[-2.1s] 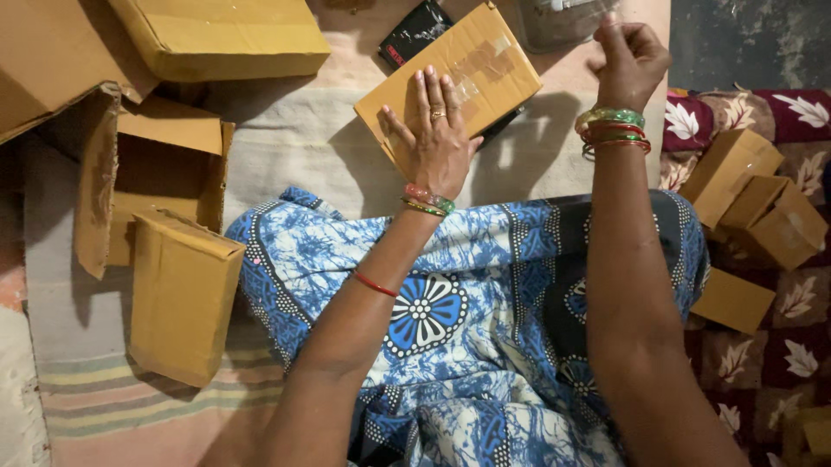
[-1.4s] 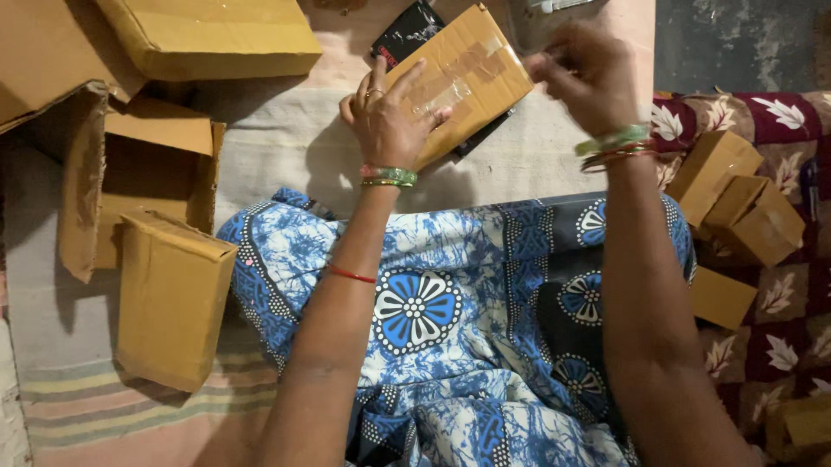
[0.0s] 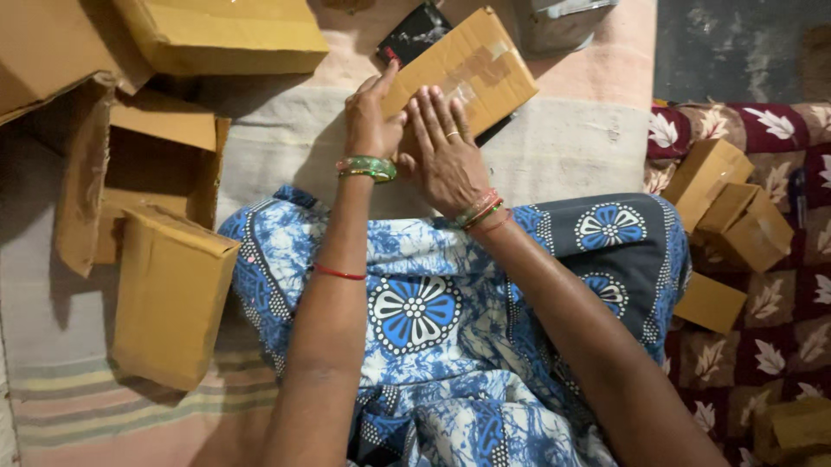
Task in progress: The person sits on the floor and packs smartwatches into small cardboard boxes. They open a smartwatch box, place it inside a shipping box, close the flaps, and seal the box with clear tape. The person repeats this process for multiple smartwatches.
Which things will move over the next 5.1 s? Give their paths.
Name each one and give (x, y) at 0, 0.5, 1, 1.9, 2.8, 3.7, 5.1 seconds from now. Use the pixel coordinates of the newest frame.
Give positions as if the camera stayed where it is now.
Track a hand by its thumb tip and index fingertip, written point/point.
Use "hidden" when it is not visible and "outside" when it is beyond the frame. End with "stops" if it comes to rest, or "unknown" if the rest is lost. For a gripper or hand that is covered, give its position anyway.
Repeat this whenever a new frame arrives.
brown cardboard shipping box: (452, 86) (452, 85) (454, 73) (454, 81) (456, 85) (466, 113) (464, 101)
strip of clear tape: (462, 93) (455, 88) (457, 88) (462, 89) (462, 89) (485, 85) hidden
left hand: (409, 117)/(397, 59) (424, 106)/(399, 101) (391, 95)/(356, 91) (399, 90)/(358, 80) (402, 84)/(360, 72) (387, 102)/(387, 92) (422, 100)/(408, 91)
right hand: (410, 149)/(421, 96) (468, 65)/(503, 14) (409, 109)/(408, 56) (487, 63)/(530, 10) (518, 25)/(530, 49) (575, 106)/(560, 85) (490, 103)/(548, 64)

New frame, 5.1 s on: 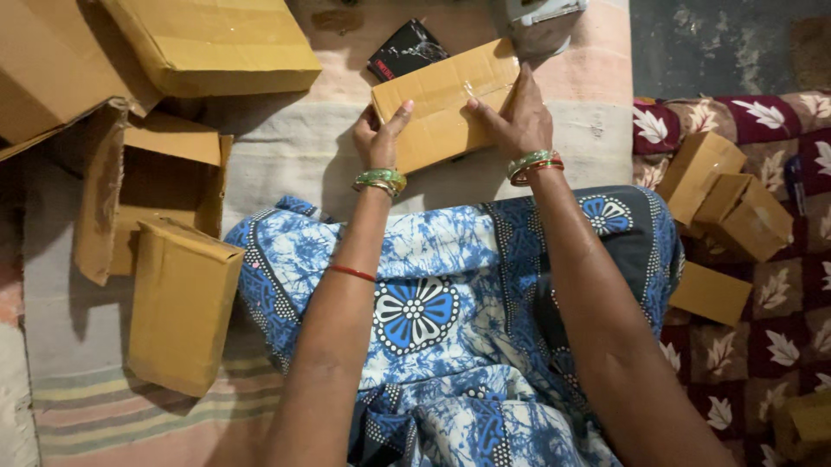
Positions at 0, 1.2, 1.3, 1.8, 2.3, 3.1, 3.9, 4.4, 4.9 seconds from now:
brown cardboard shipping box: (448, 104) (768, 147) (805, 195) (773, 263) (732, 276) stops
yellow cardboard shipping box: (218, 39) (218, 39) (218, 39) (239, 42) (392, 95) (406, 114) (400, 101) (399, 99) (400, 109)
black smartwatch box: (410, 54) (410, 54) (410, 54) (410, 54) (410, 54) (410, 54) (410, 54) (481, 119) (485, 116)
left hand: (408, 105)/(396, 98) (322, 126)/(296, 124) (312, 122)/(284, 124) (267, 49)/(261, 58) (364, 117)/(361, 104) (367, 119)/(325, 98) (353, 107)/(343, 134) (387, 136)/(343, 101) (363, 140)/(338, 96)
right hand: (474, 104)/(527, 64) (805, 213)/(788, 181) (826, 261)/(805, 219) (791, 216)/(787, 204) (496, 137)/(491, 117) (483, 148)/(468, 114) (470, 150)/(468, 133) (469, 153)/(498, 101) (478, 151)/(499, 131)

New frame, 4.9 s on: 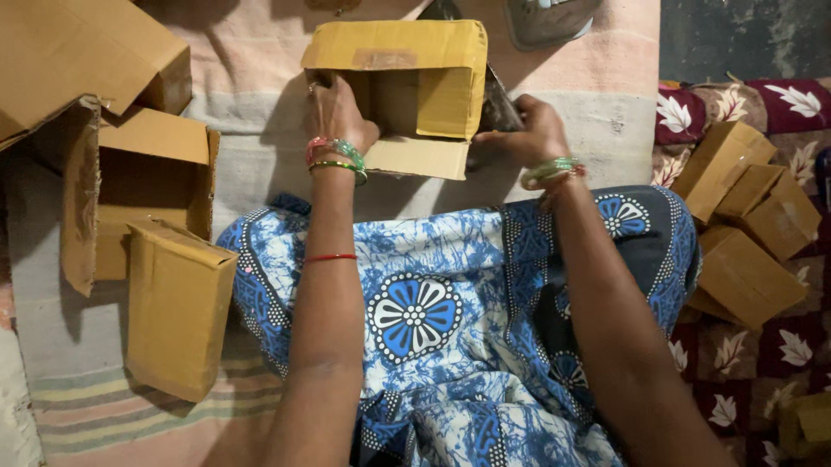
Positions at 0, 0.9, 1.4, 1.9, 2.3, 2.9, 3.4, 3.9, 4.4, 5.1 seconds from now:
yellow cardboard shipping box: (400, 93) (402, 97) (420, 97) (419, 104) (420, 93) (426, 94) (422, 97) (422, 102) (422, 103) (418, 91)
black smartwatch box: (493, 101) (502, 109) (402, 106) (418, 107) (415, 98) (420, 101) (420, 101) (420, 101) hidden hidden
left hand: (363, 125)/(337, 77) (367, 117)/(338, 65) (361, 144)/(339, 81) (358, 136)/(342, 85) (356, 131)/(341, 89) (372, 104)/(338, 95) (351, 98)/(330, 83) (406, 139)/(378, 66) (367, 118)/(338, 66) (370, 110)/(350, 82)
right hand: (485, 138)/(509, 117) (590, 68)/(598, 53) (470, 83)/(461, 80) (448, 140)/(458, 80) (484, 112)/(492, 61) (510, 111)/(502, 94) (484, 163)/(493, 138) (466, 173)/(477, 92) (476, 130)/(487, 60) (481, 90)/(497, 43)

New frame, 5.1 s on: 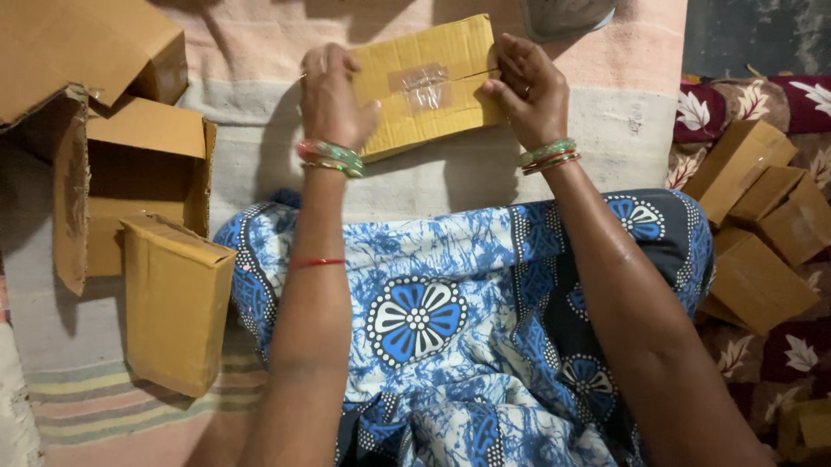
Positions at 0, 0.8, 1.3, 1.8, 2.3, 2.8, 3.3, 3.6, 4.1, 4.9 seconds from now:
yellow cardboard shipping box: (422, 87) (417, 74) (415, 80) (427, 93) (426, 97) (427, 97) (424, 97) (434, 97) (432, 63) (459, 97)
strip of clear tape: hidden hidden (583, 12) (537, 70) (408, 101) (420, 103) (425, 95) (430, 84) (438, 67) hidden
left hand: (371, 102)/(350, 73) (423, 135)/(419, 90) (434, 141)/(421, 76) (414, 108)/(407, 89) (388, 112)/(392, 62) (401, 118)/(353, 33) (395, 122)/(345, 89) (395, 124)/(344, 92) (375, 81)/(349, 58) (441, 124)/(430, 53)
right hand: (487, 85)/(506, 35) outside (594, 18)/(597, 24) (556, 58)/(558, 58) (418, 92)/(430, 82) (422, 107)/outside (431, 82)/outside (398, 83)/outside (507, 57)/(527, 45) (465, 134)/(501, 45)

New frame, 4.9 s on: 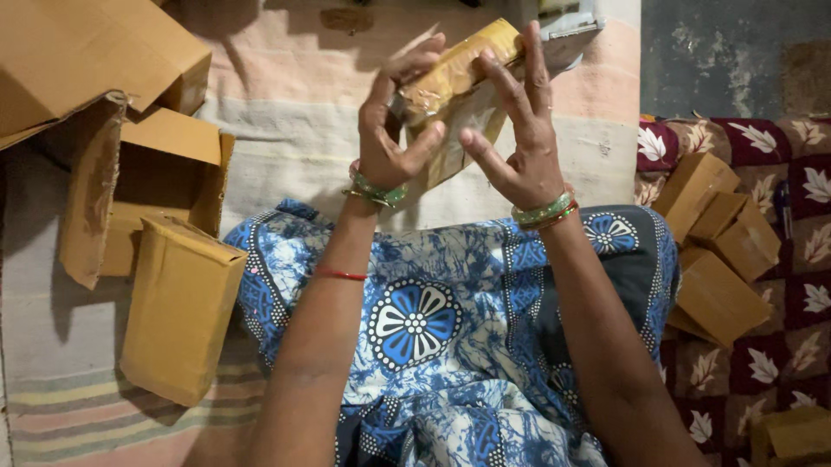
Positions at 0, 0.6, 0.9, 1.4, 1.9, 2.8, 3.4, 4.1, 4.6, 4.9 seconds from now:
yellow cardboard shipping box: (454, 101) (464, 109) (471, 104) (461, 99) (459, 91) (468, 84) (463, 88) (458, 85) stops
left hand: (437, 125)/(432, 61) (471, 170)/(467, 107) (467, 160)/(475, 114) (466, 167)/(484, 112) (469, 159)/(482, 118) (484, 151)/(498, 132) (488, 168)/(488, 147) (488, 146)/(483, 133) (493, 152)/(487, 114) (491, 149)/(477, 102)
right hand: (458, 136)/(490, 59) (465, 179)/(528, 66) (481, 125)/(532, 55) (476, 112)/(498, 58) (479, 129)/(483, 95) (496, 155)/(508, 99) (492, 144)/(503, 119) (487, 145)/(497, 117) (551, 6)/(570, 2) (588, 14)/(585, 14)

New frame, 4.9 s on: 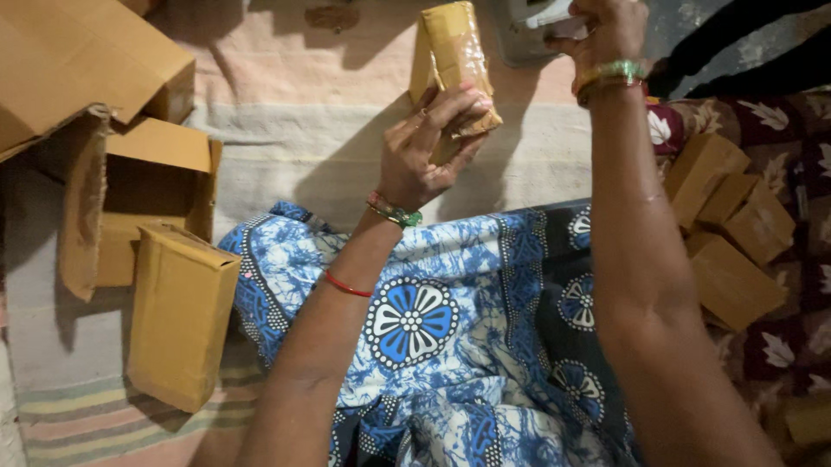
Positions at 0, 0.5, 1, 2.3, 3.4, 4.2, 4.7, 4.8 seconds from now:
yellow cardboard shipping box: (454, 73) (458, 66) (462, 56) (422, 73) (394, 64) (434, 105) (436, 115) (434, 115)
strip of clear tape: (561, 16) (559, 32) (593, 39) (440, 71) (386, 56) hidden hidden hidden
left hand: (487, 141)/(470, 94) (483, 135)/(469, 90) (494, 120)/(488, 89) (425, 56)/(422, 35) (395, 79)/(335, 21) (352, 71)/(345, 77) (366, 87)/(355, 91) (365, 80)/(352, 97)
right hand: (584, 0)/outside (563, 40)/(565, 40) (609, 63)/(611, 51) (422, 100)/(471, 39) (414, 120)/(431, 51) (492, 151)/(512, 120) (487, 159)/(505, 126) (486, 156)/(504, 125)

